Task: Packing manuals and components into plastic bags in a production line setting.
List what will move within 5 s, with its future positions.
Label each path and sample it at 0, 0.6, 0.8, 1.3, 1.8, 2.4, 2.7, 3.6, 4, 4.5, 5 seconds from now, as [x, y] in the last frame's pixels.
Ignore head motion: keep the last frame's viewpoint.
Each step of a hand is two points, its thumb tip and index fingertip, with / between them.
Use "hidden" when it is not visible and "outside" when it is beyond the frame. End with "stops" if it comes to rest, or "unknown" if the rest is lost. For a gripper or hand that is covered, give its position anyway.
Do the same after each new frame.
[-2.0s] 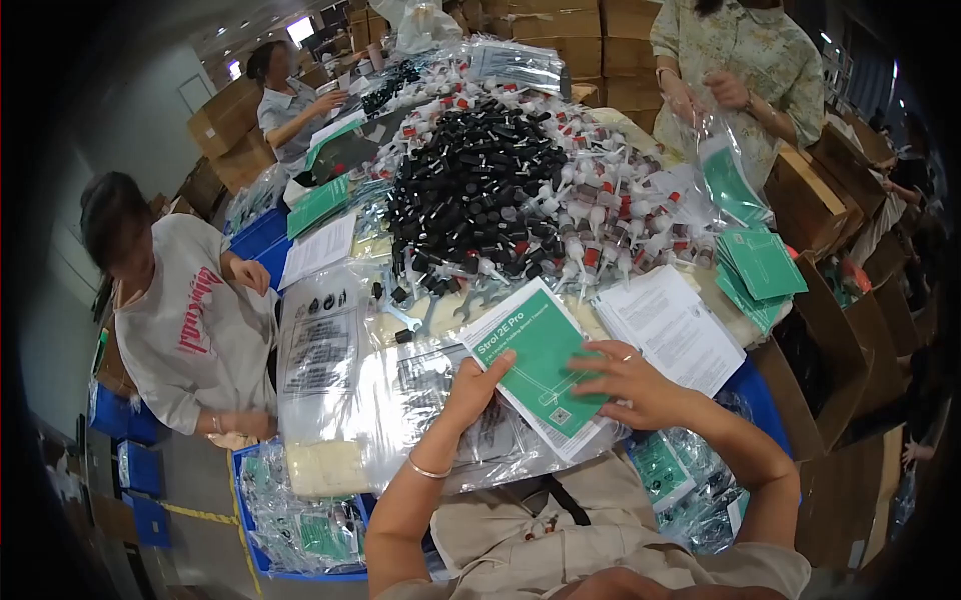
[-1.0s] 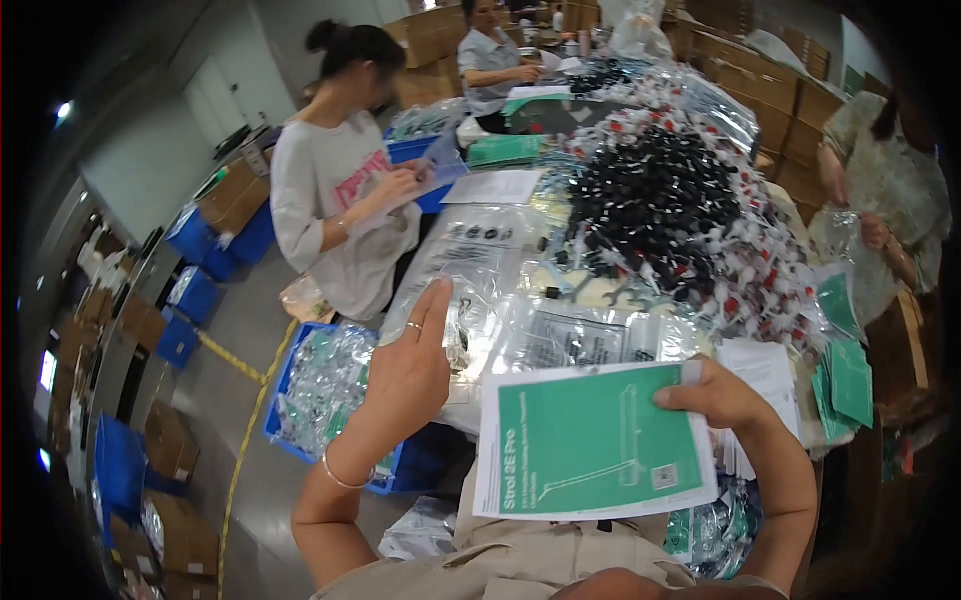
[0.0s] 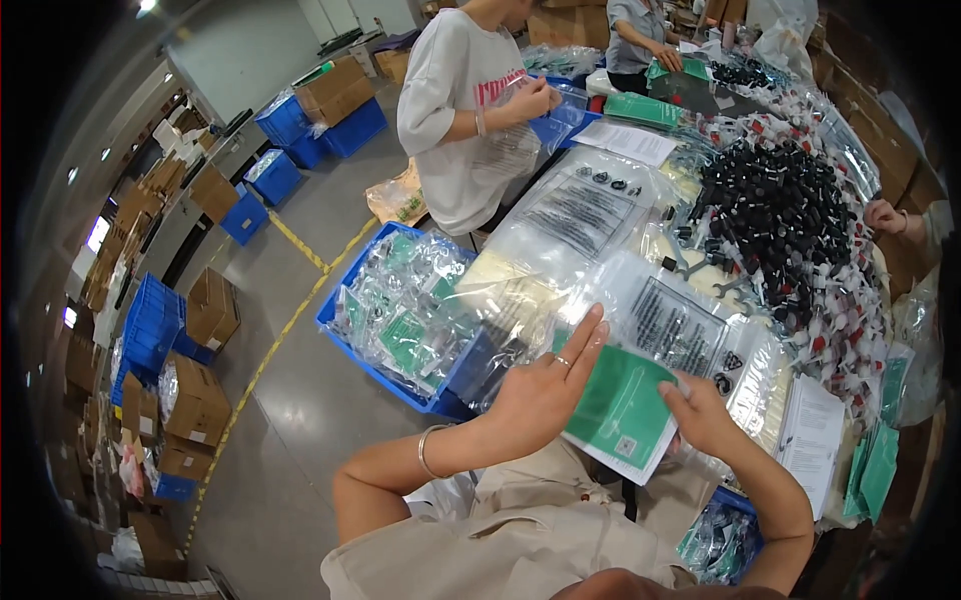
green manual with white sheet: [616, 405] [560, 376] [525, 382] [541, 373] [526, 386] [526, 383] [524, 388] [522, 370] [515, 362] [504, 351] [506, 401]
clear plastic bag: [526, 375] [542, 371] [518, 376] [537, 371] [528, 383] [531, 383] [529, 389] [527, 378] [521, 373] [514, 362] [511, 407]
small metal tool and black knob: hidden hidden hidden hidden hidden hidden hidden hidden hidden [651, 198] [525, 367]
left hand: [552, 389]/[595, 327] [583, 416]/[624, 346] [571, 411]/[608, 339] [536, 377]/[565, 307] [525, 359]/[547, 295] [519, 359]/[535, 296] [525, 358]/[539, 298] [510, 348]/[519, 295] [507, 344]/[512, 292] [486, 350]/[497, 286] [490, 393]/[512, 322]
right hand: [673, 376]/[663, 384] [621, 383]/[613, 393] [592, 395]/[591, 407] [620, 345]/[616, 344] [668, 275]/[664, 261] [689, 225]/[690, 222] [669, 249]/[680, 249] [700, 165]/[704, 165] [691, 161]/[694, 157] [637, 214]/[628, 204] [514, 387]/[504, 379]

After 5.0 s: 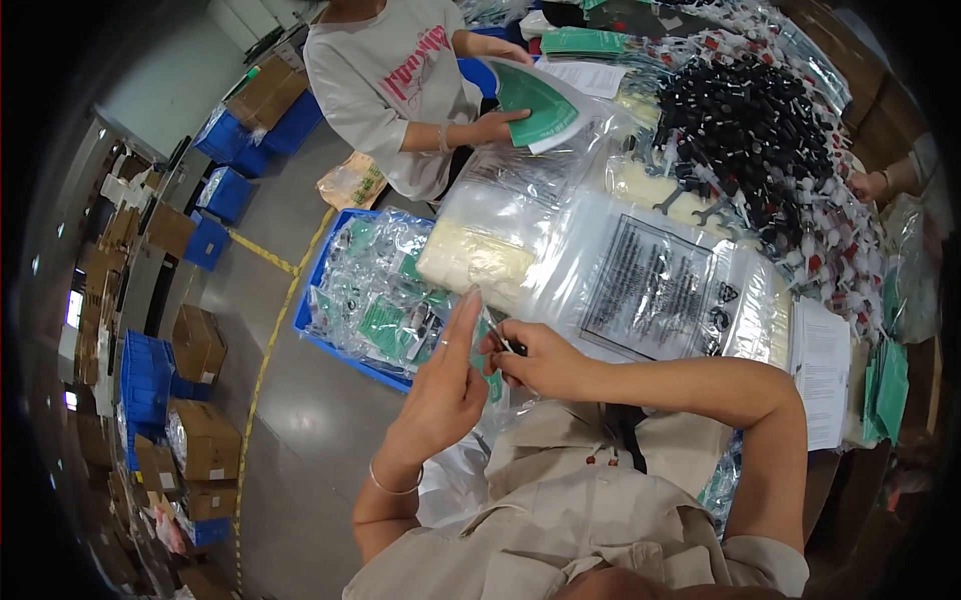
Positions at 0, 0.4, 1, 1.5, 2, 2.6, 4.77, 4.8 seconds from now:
green manual with white sheet: [488, 382] [522, 405] [444, 336] [571, 258] [618, 254] [594, 258] [568, 274] [567, 274]
clear plastic bag: [495, 387] [521, 399] [461, 351] [580, 213] [642, 264] [616, 262] [584, 281] [583, 280]
small metal tool and black knob: [503, 337] [510, 326] [527, 295] [558, 240] [586, 238] [557, 240] [537, 257] [536, 257]
left hand: [470, 376]/[475, 296] [487, 386]/[509, 313] [393, 364]/[392, 273] [504, 95]/outside [656, 289]/[705, 224] [643, 303]/[683, 242] [657, 325]/[694, 265] [657, 324]/[695, 265]
right hand: [496, 361]/[484, 354] [461, 381]/[465, 375] [739, 254]/[728, 242] [818, 206]/[812, 200] [790, 130]/[791, 126] [786, 130]/[800, 137] [802, 267]/[821, 277] [803, 267]/[821, 278]

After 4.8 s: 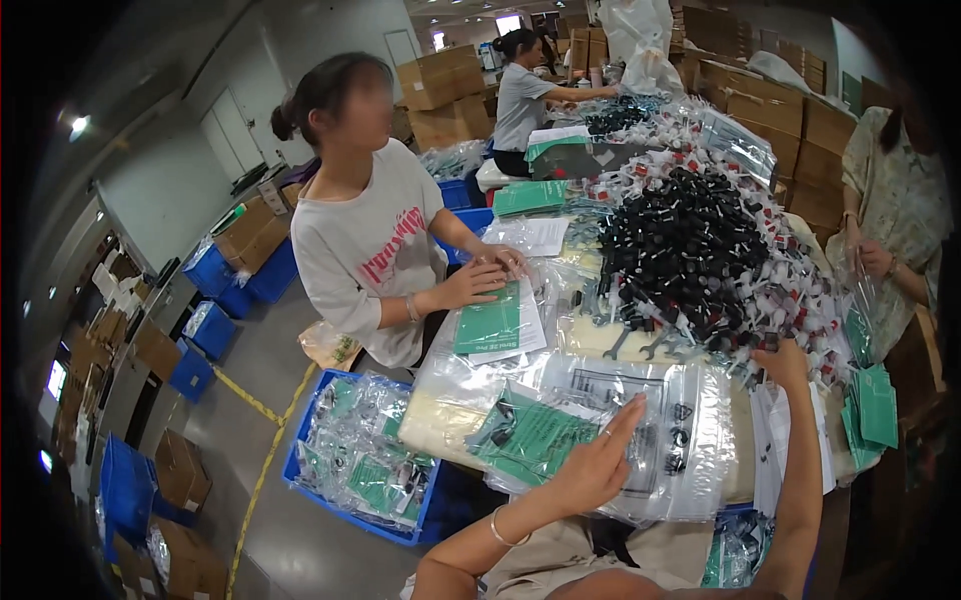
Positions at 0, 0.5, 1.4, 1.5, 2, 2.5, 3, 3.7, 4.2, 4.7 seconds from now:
green manual with white sheet: [529, 435] [533, 437] [530, 431] [519, 434] [576, 436] hidden hidden outside outside outside
clear plastic bag: [544, 438] [546, 441] [549, 436] [540, 436] [574, 392] [839, 435] hidden outside outside outside
small red-labeled bottle: hidden [786, 336] [599, 407] [570, 400] hidden hidden hidden outside hidden hidden
left hand: [617, 459]/[640, 403] [617, 458]/[640, 399] [641, 458]/[674, 398] [631, 451]/[662, 387] [533, 354]/[530, 262] [898, 424]/[922, 349] [840, 559]/[878, 529] [739, 493]/[766, 465] [746, 515]/[774, 489] [727, 527]/[759, 504]
right hand: [757, 353]/[777, 353] [772, 340]/[775, 351] [594, 427]/[583, 426] [588, 428]/[577, 426] [589, 400]/[588, 360] [811, 562]/[920, 435] unknown

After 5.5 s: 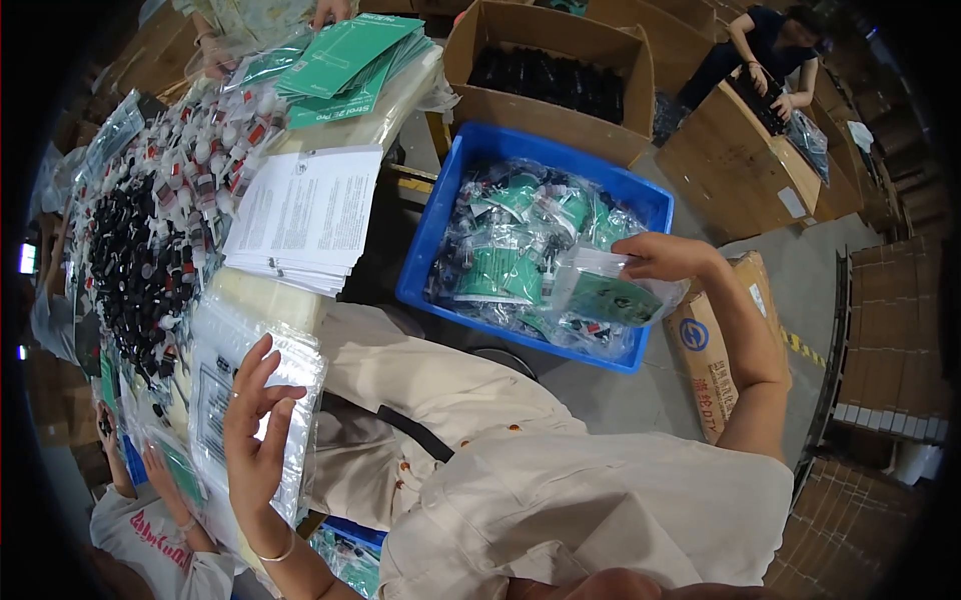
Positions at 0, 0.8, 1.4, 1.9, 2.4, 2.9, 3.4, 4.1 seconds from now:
clear plastic bag: [252, 405] [252, 405] [252, 405] [252, 405] [252, 405] [252, 405] [246, 420] [238, 421]
left hand: [288, 403]/[275, 354] [309, 399]/[304, 348] [347, 375]/[351, 318] [337, 439]/[325, 387] [336, 494]/[313, 448] [286, 341]/[254, 347] [271, 355]/[262, 353] [264, 406]/[248, 390]
right hand: [623, 276]/[619, 264] [583, 356]/[582, 306] [581, 283]/[601, 243] [581, 292]/[591, 257] [560, 319]/[558, 300] [399, 357]/[382, 351] [267, 335]/[261, 327] [249, 404]/[259, 399]

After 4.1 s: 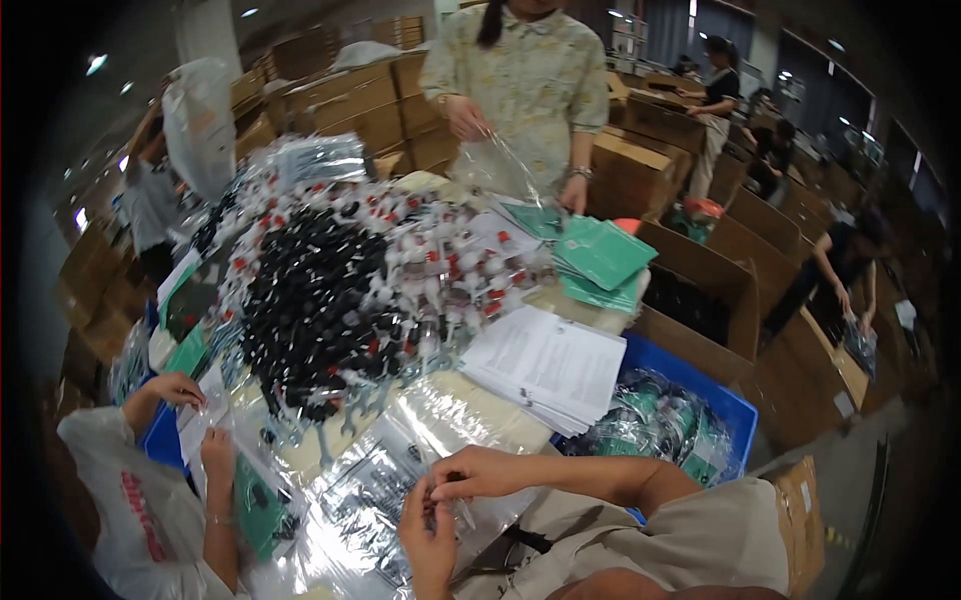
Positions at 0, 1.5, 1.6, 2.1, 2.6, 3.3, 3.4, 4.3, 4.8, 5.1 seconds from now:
clear plastic bag: [383, 502] [391, 509] [401, 508] [412, 496] [406, 509] [423, 536] [425, 543] [444, 538] [386, 526] [369, 544]
white instruction sheet: [544, 363] [544, 363] [544, 363] [544, 363] [550, 364] [418, 461] [416, 464] [414, 458] [402, 465] [403, 461]
green manual: [605, 250] [605, 250] [605, 250] [605, 250] [605, 250] [605, 250] [605, 250] [591, 253] [416, 458] [407, 465]
left hand: [450, 503]/[433, 483] [336, 527]/[328, 490] [347, 519]/[341, 478] [385, 504]/[383, 455] [397, 489]/[408, 464] [395, 476]/[376, 458] [395, 479]/[374, 460] [397, 477]/[376, 457] [372, 478]/[384, 462] [390, 483]/[386, 467]
right hand: [440, 496]/[444, 495] [466, 483]/[477, 482] [477, 484]/[485, 477] [608, 364]/[617, 336] [608, 351]/[609, 344] [523, 397]/[508, 384] [565, 315]/[558, 298] [609, 253]/[600, 248] [493, 442]/[477, 452] [479, 428]/[452, 408]

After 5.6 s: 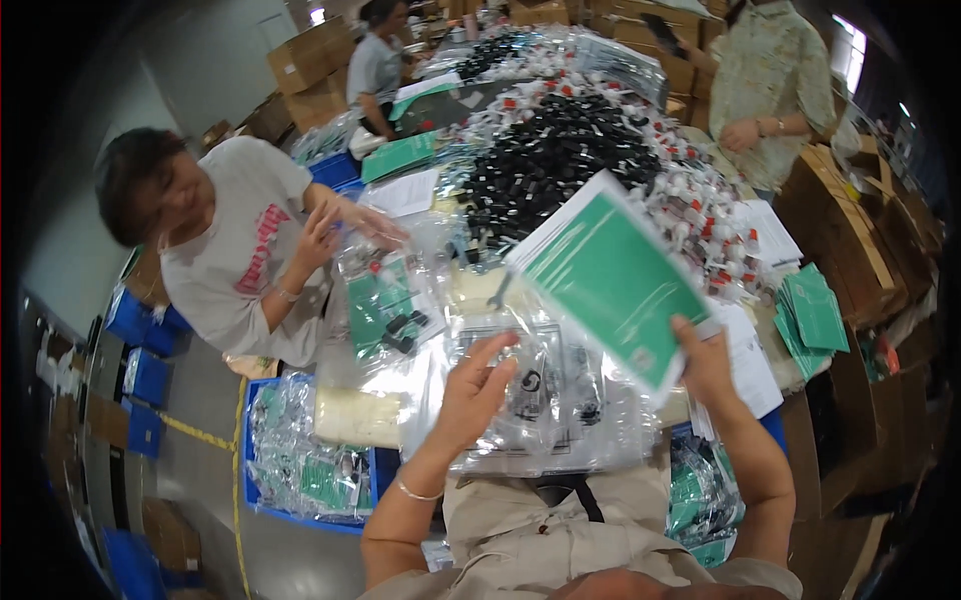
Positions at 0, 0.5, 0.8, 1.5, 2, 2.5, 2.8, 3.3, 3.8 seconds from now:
clear plastic bag: [518, 393] [224, 481] [296, 495] [405, 484] [396, 477] [406, 477] [418, 489] [434, 485] [426, 487]
white instruction sheet: [605, 282] [478, 492] [463, 501] [442, 480] [394, 474] [393, 474] [416, 489] [429, 487] [429, 492]
green manual: [616, 288] [452, 524] [434, 525] [425, 487] [401, 476] [401, 473] [425, 490] stops
left hand: [506, 372]/[512, 346] [200, 525]/[156, 473] [338, 529]/[322, 473] [439, 504]/[428, 449] [440, 499]/[426, 442] [445, 496]/[440, 439] [392, 492]/[372, 432] [400, 474]/[385, 416] [407, 475]/[384, 420]
right hand: [669, 328]/[662, 326] [539, 442]/[542, 458] [499, 451]/[503, 464] [472, 445]/[482, 460] [433, 463]/[428, 476] [437, 471]/[431, 468] [619, 323]/[609, 315] [677, 302]/[675, 295] [677, 293]/[674, 284]

